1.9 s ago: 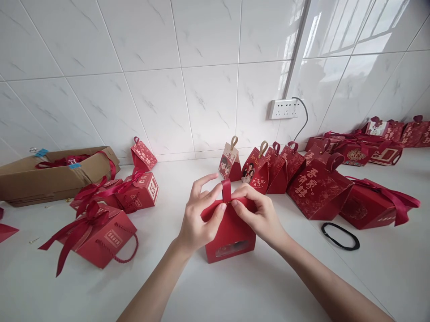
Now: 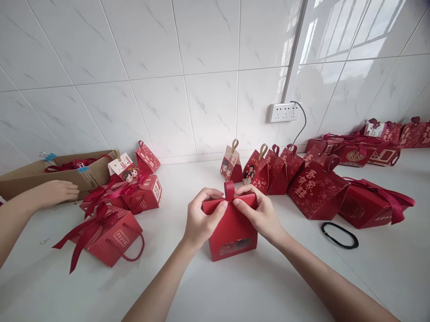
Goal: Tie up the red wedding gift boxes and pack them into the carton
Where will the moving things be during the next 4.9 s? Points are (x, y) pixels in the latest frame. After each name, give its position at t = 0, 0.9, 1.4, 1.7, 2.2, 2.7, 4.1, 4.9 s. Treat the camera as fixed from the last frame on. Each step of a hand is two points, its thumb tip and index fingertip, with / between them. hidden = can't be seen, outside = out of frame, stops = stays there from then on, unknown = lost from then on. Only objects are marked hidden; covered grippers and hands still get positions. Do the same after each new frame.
left hand: (224, 201)/(221, 199) (227, 204)/(226, 211) stops
right hand: (234, 199)/(236, 198) (236, 203)/(238, 196) (237, 203)/(241, 200) (237, 202)/(241, 200) (236, 204)/(240, 199) (237, 204)/(247, 203) (237, 203)/(242, 206) (235, 200)/(238, 203)

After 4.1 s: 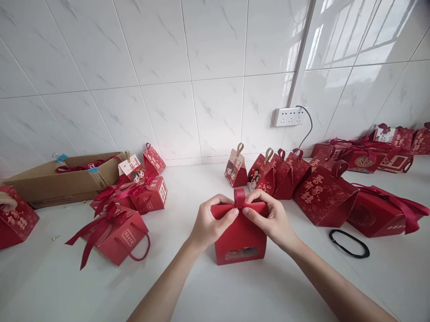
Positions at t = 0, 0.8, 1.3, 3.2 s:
red gable-top gift box with window: (241, 234) (239, 233) (240, 233) (263, 247)
left hand: (238, 208)/(235, 211) (236, 205)/(234, 211) (236, 206)/(234, 215) (247, 213)/(251, 215)
right hand: (244, 206)/(248, 209) (242, 203)/(245, 206) (241, 205)/(248, 208) (251, 192)/(250, 194)

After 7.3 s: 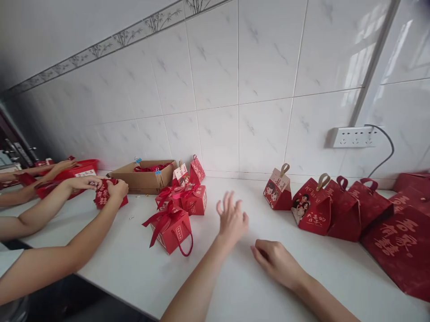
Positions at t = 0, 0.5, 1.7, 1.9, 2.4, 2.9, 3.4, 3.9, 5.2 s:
red square gift box with ribbon and cord handles: (195, 200) (211, 199) (268, 215) (269, 214) (270, 216) (274, 215) (273, 212) (274, 214) (282, 236)
left hand: (242, 214)/(242, 202) (222, 204)/(222, 193) (256, 224)/(247, 195) (258, 222)/(249, 194) (251, 211)/(244, 199) (252, 217)/(247, 222) (255, 221)/(248, 226) (243, 209)/(236, 214) (256, 214)/(261, 210)
right hand: (254, 246)/(264, 260) (247, 259)/(260, 271) (267, 229)/(270, 204) (269, 229)/(272, 201) (281, 215)/(280, 209) (288, 211)/(283, 216) (277, 224)/(269, 219) (293, 210)/(300, 217) (299, 209)/(300, 216)

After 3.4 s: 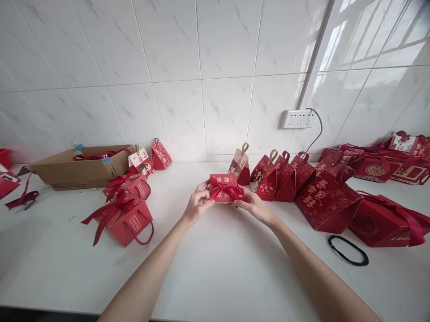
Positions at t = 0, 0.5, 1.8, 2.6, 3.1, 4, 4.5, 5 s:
red square gift box with ribbon and cord handles: (224, 189) (225, 191) (229, 210) (223, 217) (224, 222) stops
left hand: (214, 201)/(208, 207) (203, 191)/(197, 197) (216, 195)/(220, 190) (208, 189)/(211, 192) (216, 200)/(217, 202) (208, 220)/(205, 218) (210, 210)/(200, 219) (208, 212)/(199, 220)
right hand: (233, 200)/(227, 197) (247, 186)/(253, 191) (250, 184)/(251, 190) (237, 199)/(246, 211) (239, 192)/(243, 202) (239, 194)/(246, 200) (239, 207)/(250, 214) (237, 209)/(245, 220)

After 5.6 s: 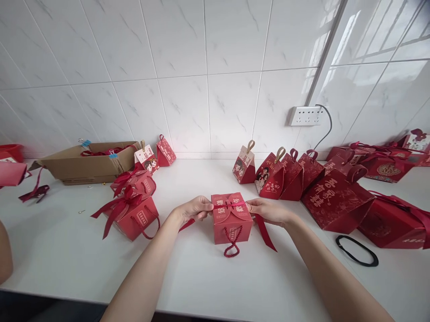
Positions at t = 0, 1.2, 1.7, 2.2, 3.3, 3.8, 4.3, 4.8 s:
right hand: (244, 206)/(245, 217) (242, 217)/(245, 223) (241, 216)/(244, 222) (242, 213)/(246, 221) (257, 206)/(264, 213) (252, 206)/(260, 214) (249, 212)/(255, 221) (247, 212)/(251, 219)

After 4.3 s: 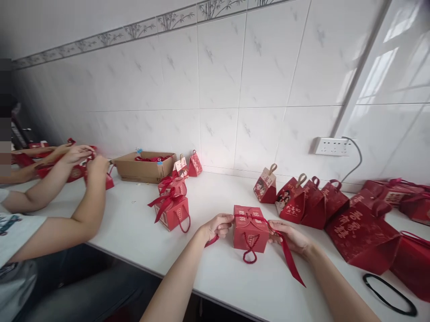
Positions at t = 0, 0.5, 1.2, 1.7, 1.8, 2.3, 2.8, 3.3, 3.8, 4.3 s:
left hand: (237, 216)/(230, 223) (237, 216)/(228, 223) (237, 215)/(228, 222) (237, 216)/(228, 222) (237, 216)/(227, 222) (235, 214)/(226, 221) (235, 214)/(233, 224) (236, 212)/(232, 224) (232, 203)/(231, 223) (234, 203)/(235, 229)
right hand: (268, 225)/(274, 234) (267, 224)/(270, 232) (268, 225)/(270, 231) (268, 225)/(266, 229) (268, 225)/(267, 229) (269, 224)/(270, 230) (277, 214)/(269, 227) (267, 216)/(274, 228) (264, 218)/(272, 231) (265, 213)/(276, 232)

